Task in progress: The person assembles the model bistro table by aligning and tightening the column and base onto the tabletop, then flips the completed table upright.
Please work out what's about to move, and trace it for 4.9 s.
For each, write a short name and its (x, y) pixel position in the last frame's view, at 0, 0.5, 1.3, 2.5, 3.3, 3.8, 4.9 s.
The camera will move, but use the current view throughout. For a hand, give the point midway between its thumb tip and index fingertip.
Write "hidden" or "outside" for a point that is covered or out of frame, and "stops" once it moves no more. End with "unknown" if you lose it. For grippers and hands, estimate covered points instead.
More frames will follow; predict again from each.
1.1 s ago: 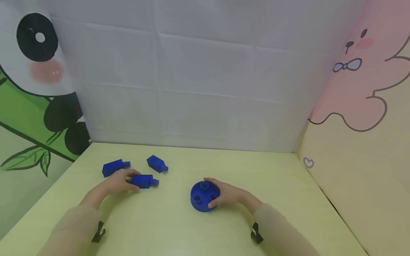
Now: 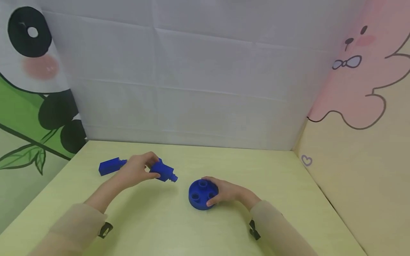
blue table leg with threaded tip: (164, 171) (184, 175) (195, 189) (192, 188) (192, 186) (193, 185) (198, 185)
left hand: (154, 169) (177, 172) (191, 188) (186, 185) (189, 178) (189, 180) (197, 175)

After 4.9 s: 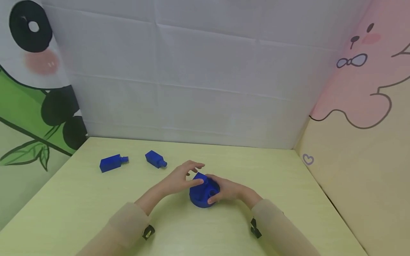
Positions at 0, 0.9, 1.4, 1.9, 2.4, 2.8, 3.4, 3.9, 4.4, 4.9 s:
left hand: (198, 173) (198, 180) (196, 182) (199, 182) (201, 185) (199, 186) (194, 187) stops

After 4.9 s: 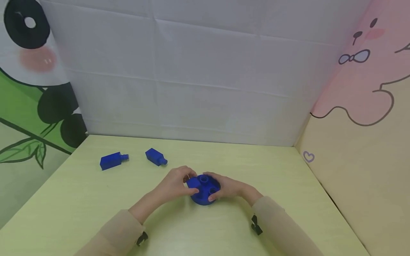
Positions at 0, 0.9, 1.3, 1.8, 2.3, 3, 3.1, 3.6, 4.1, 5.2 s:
round blue tabletop with three sockets: (205, 190) (202, 192) (200, 193) (201, 193) (201, 190) (202, 184) stops
blue table leg with threaded tip: (194, 185) (193, 185) (193, 185) (194, 185) (198, 185) (206, 183) (207, 182) (209, 182) (209, 182) (215, 174)
blue table leg with threaded tip: (156, 156) (156, 156) (156, 157) (156, 158) (153, 160) (154, 163) (155, 163) (170, 167) (182, 164) (198, 172)
left hand: (193, 184) (148, 153) (147, 153) (147, 155) (145, 156) (149, 157) (151, 157) (167, 161) (183, 159) (199, 170)
right hand: (200, 185) (190, 181) (184, 180) (185, 182) (188, 183) (200, 181) (202, 181) (206, 179) (202, 180) (210, 172)

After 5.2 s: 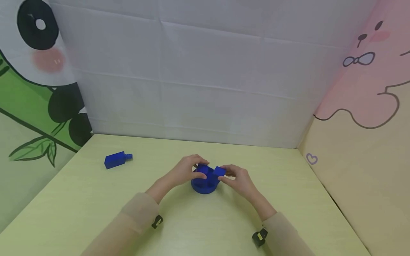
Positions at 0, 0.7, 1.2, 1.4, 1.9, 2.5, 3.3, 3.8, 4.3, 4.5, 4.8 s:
left hand: (202, 170) (202, 171) (200, 172) (198, 173) (191, 174) (192, 173) (191, 173) (191, 169) stops

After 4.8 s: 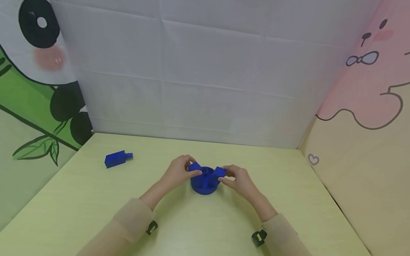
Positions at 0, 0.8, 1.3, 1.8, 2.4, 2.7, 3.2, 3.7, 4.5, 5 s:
left hand: (193, 167) (195, 165) (196, 166) (197, 167) (197, 171) (198, 172) (201, 171) (200, 173) (194, 175) (194, 173)

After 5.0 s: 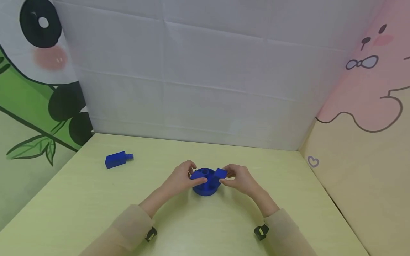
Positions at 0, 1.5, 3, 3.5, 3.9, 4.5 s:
blue table leg with threaded tip: (220, 176) (220, 176) (222, 175) (221, 176) (223, 173) (223, 165)
blue table leg with threaded tip: (198, 177) (196, 177) (196, 177) (196, 177) (200, 178) (211, 178)
left hand: (196, 174) (193, 176) (122, 154) (108, 159) (107, 160) (115, 154)
right hand: (214, 176) (215, 178) (189, 172) (188, 174) (192, 176) (202, 177)

